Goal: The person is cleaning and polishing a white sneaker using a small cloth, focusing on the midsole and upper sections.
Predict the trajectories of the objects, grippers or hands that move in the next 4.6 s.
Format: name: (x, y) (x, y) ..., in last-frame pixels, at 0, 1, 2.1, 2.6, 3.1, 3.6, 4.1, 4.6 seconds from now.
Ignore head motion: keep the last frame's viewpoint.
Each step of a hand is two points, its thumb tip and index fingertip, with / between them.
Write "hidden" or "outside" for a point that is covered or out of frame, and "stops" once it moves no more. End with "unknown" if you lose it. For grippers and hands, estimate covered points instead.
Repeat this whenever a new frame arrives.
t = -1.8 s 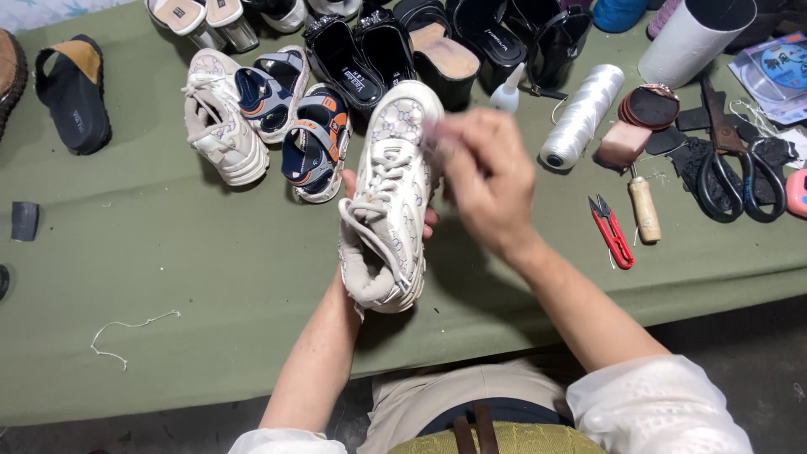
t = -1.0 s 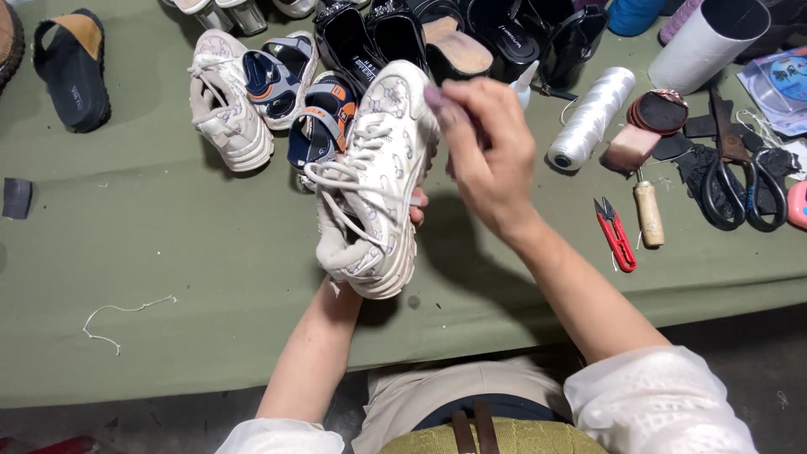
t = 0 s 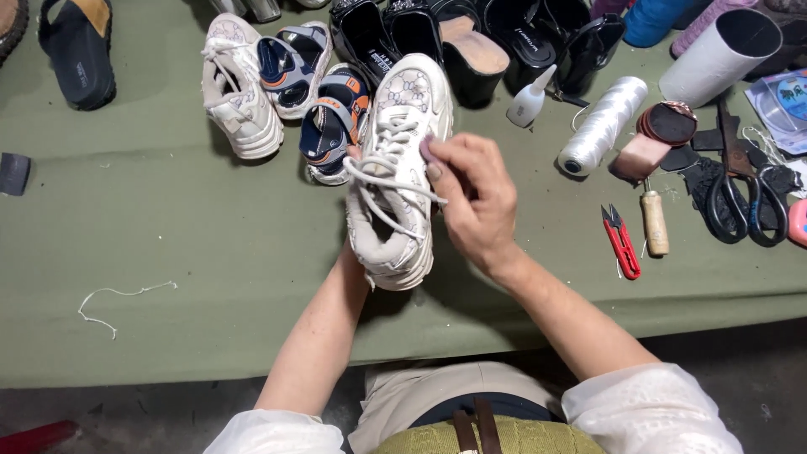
white patterned lace-up sneaker: (398, 173) (471, 214) (481, 201) (477, 198) (474, 193) stops
small purple cloth: (429, 148) (512, 233) (552, 218) (520, 219) (532, 228) (531, 222) (530, 216) (529, 210)
left hand: (351, 156)/(413, 143) (447, 191)/(443, 175) (486, 235)/(455, 168) (459, 221)/(446, 165) (459, 225)/(454, 208) (459, 217)/(453, 206) (460, 212)/(452, 206) (466, 218)/(459, 196)
right hand: (434, 166)/(431, 145) (493, 198)/(486, 187) (511, 228)/(534, 180) (494, 221)/(509, 178) (501, 222)/(525, 175) (479, 208)/(477, 191) (493, 214)/(489, 210) (507, 197)/(505, 186)

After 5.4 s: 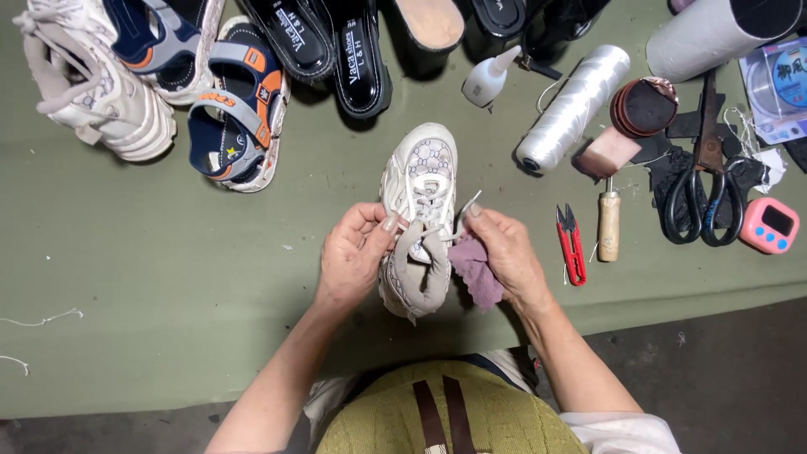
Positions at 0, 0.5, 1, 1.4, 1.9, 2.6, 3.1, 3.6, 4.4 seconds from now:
small purple cloth: (475, 269) (470, 261) (511, 252) (512, 262) (446, 244) (499, 188) stops
left hand: (393, 219)/(394, 217) (381, 213)/(384, 208) (373, 212)/(378, 209) (394, 209)/(392, 203) (425, 223)/(436, 208) (449, 223)/(449, 205) (439, 231)/(446, 227) (415, 227)/(422, 221) (422, 195)/(424, 196)
right hand: (466, 211)/(465, 226) (460, 201)/(457, 214) (499, 192)/(494, 198) (500, 199)/(497, 197) (424, 203)/(414, 184) (450, 231)/(443, 199) (449, 216)/(445, 214) (493, 198)/(481, 195) (499, 193)/(486, 198)

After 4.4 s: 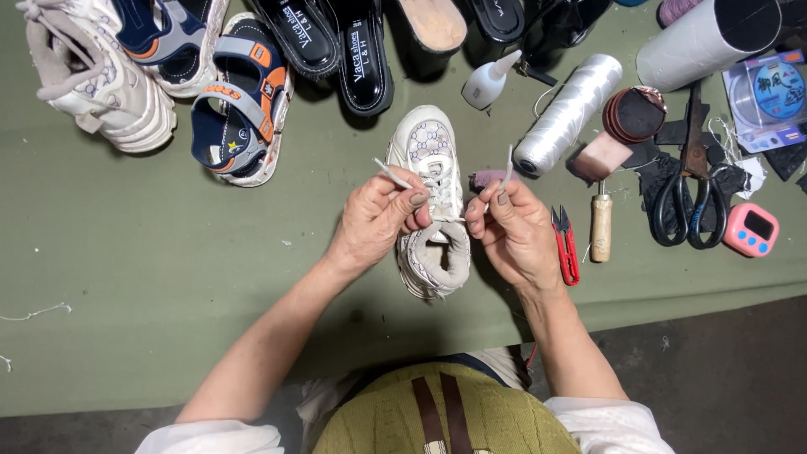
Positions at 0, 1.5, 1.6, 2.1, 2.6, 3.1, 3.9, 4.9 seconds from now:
white patterned lace-up sneaker: (430, 201) (430, 202) (431, 200) (431, 202) (434, 203) (435, 201) (443, 197) (448, 194)
left hand: (424, 190)/(426, 191) (456, 204)/(451, 199) (453, 225)/(445, 202) (442, 219)/(442, 208) (451, 216)/(457, 199) (450, 212)/(458, 199) (444, 211)/(457, 199) (443, 206)/(454, 195)
right hand: (498, 190)/(486, 195) (453, 204)/(462, 198) (454, 206)/(465, 198) (462, 205)/(465, 196) (464, 210)/(460, 195) (455, 231)/(453, 218) (455, 218)/(451, 205) (460, 200)/(445, 194)

